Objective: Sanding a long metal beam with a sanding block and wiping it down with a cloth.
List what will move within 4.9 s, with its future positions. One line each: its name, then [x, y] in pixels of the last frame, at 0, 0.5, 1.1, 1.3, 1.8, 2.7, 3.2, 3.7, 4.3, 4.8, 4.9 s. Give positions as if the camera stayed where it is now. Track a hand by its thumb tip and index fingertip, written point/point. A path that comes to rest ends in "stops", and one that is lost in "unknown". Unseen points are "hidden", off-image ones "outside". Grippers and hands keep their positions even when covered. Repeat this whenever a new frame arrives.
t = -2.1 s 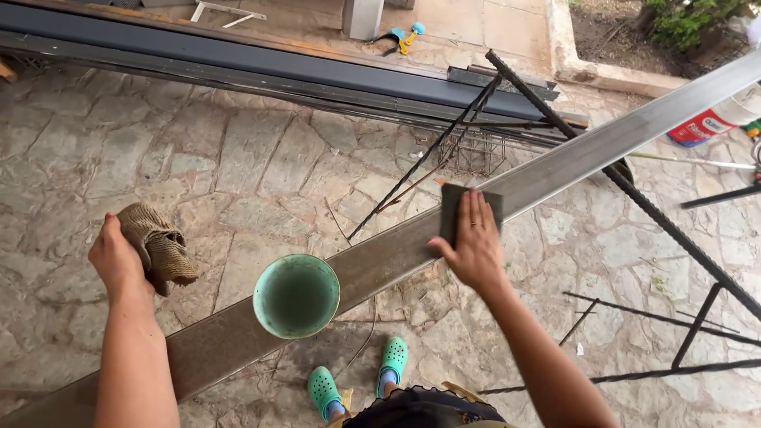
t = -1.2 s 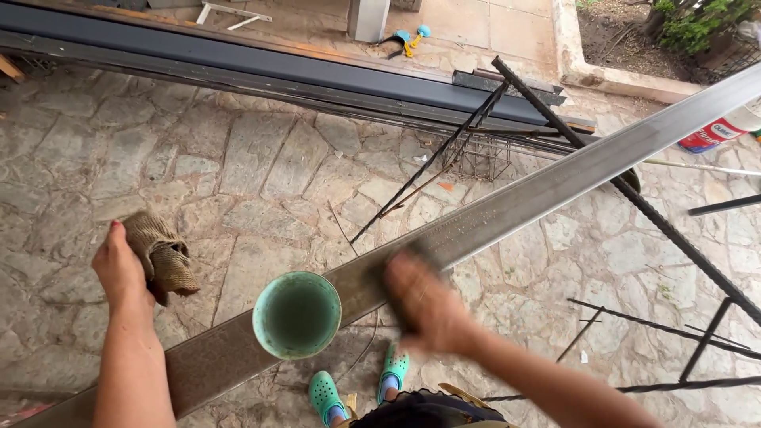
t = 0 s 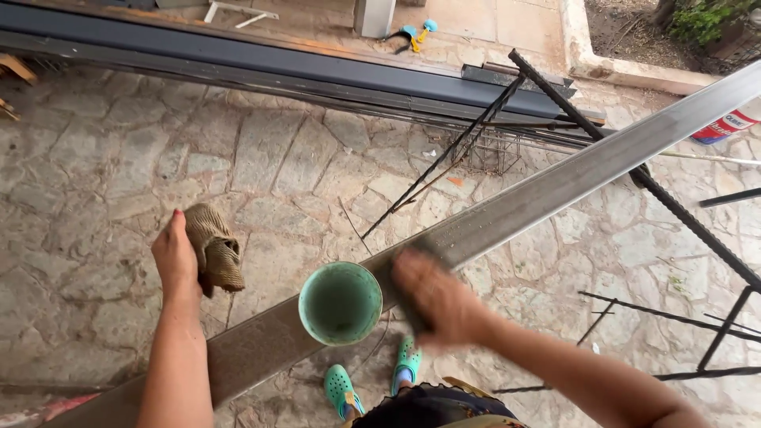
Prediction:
dark sandpaper pad: [416, 285] [420, 298] [415, 290] [461, 231] [402, 282] [445, 259] [503, 270] [403, 276] [353, 295] [347, 293] [347, 293]
brown cloth: [214, 247] [218, 248] [219, 245] [217, 244] [221, 243] [235, 244] [245, 241] [242, 240] [242, 238] [182, 242] [111, 273]
left hand: [182, 212]/[193, 223] [192, 206]/[198, 219] [189, 211]/[200, 226] [185, 211]/[195, 235] [191, 208]/[201, 216] [200, 211]/[217, 218] [216, 206]/[229, 214] [203, 207]/[221, 214] [205, 203]/[223, 211] [133, 226]/[143, 214] [40, 288]/[82, 257]
right hand: [409, 338]/[400, 257] [424, 354]/[415, 266] [413, 338]/[415, 258] [427, 277]/[440, 218] [390, 340]/[397, 258] [419, 323]/[430, 248] [557, 274]/[499, 240] [394, 327]/[363, 288] [281, 374]/[303, 252] [284, 365]/[285, 243] [371, 382]/[360, 243]

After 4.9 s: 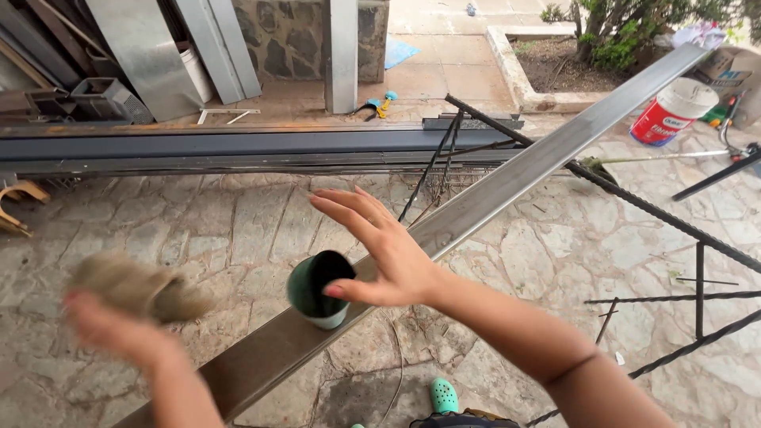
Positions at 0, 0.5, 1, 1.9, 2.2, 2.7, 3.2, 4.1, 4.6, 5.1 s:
brown cloth: [137, 289] [488, 279] [486, 244] [493, 189] [368, 265] [417, 313] [532, 219] [514, 156] [582, 118] [589, 123]
left hand: [86, 297]/[114, 280] [498, 291]/[479, 272] [512, 253]/[498, 242] [452, 331]/[432, 308] [432, 338]/[422, 319] [424, 349]/[423, 337] [423, 362]/[421, 345] [476, 290]/[475, 275] [444, 273]/[432, 261] [456, 242]/[420, 215]
right hand: [330, 291]/[312, 205] [523, 267]/[471, 280] [531, 253]/[512, 229] [487, 176]/[486, 169] [368, 260]/[362, 252] [427, 303]/[414, 291] [561, 180]/[561, 201] [518, 180]/[506, 151] [581, 121]/[594, 113] [593, 126]/[605, 117]

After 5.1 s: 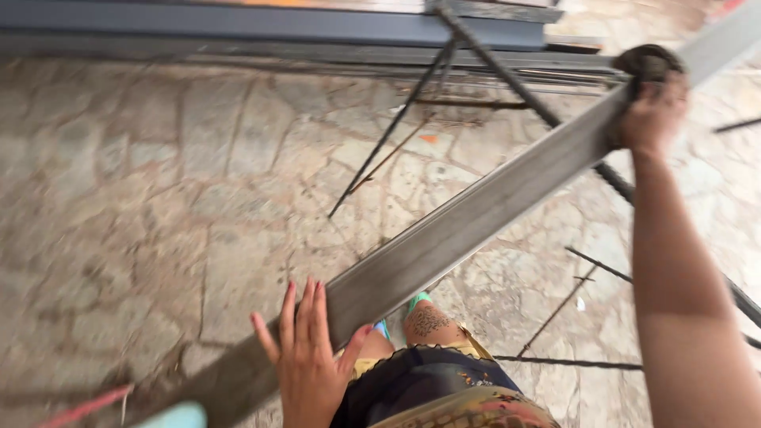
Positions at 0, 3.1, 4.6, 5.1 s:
brown cloth: [646, 74] [407, 270] hidden hidden
left hand: [370, 326]/[320, 284] [338, 342]/[302, 322] unknown
right hand: [650, 81]/[674, 67] [415, 322]/[398, 299] outside outside

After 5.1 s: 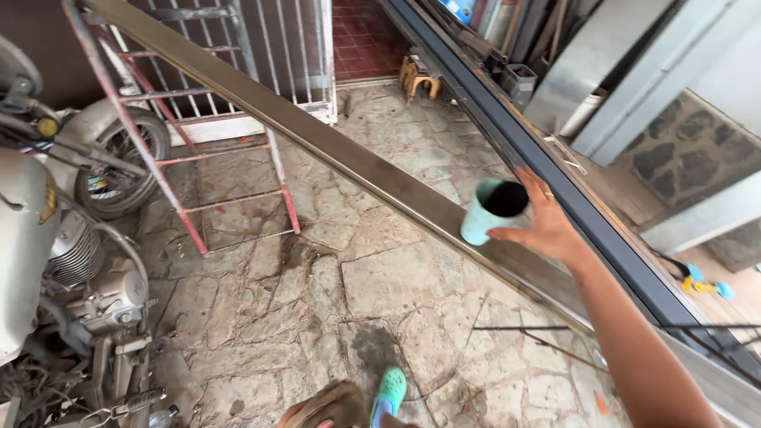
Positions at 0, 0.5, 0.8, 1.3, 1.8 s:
dark sandpaper pad: [507, 199] [506, 191] [505, 173] [455, 156] [431, 132]
brown cloth: hidden [344, 327] [349, 286] [314, 159] [339, 132]
mint green plastic cup: [493, 210] [496, 201] [495, 182] [448, 161] [427, 137]
right hand: [488, 236]/[516, 169] [494, 226]/[495, 163] [493, 207]/[501, 148] [433, 186]/[466, 136] [438, 140]/[448, 130]

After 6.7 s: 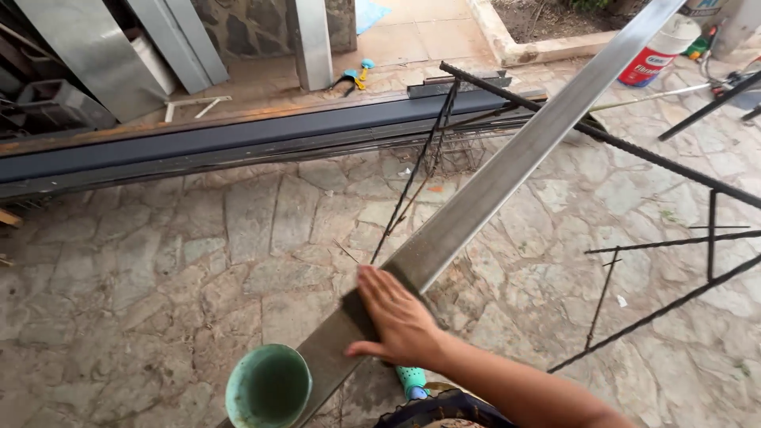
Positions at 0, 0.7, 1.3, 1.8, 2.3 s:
dark sandpaper pad: [383, 302] [430, 222] [394, 266] [447, 242] [423, 271]
left hand: outside/[43, 235] [127, 171]/[182, 201] unknown
right hand: [347, 355]/[358, 273] [394, 248]/[422, 199] [367, 319]/[364, 259] [423, 289]/[425, 229] [392, 322]/[393, 260]

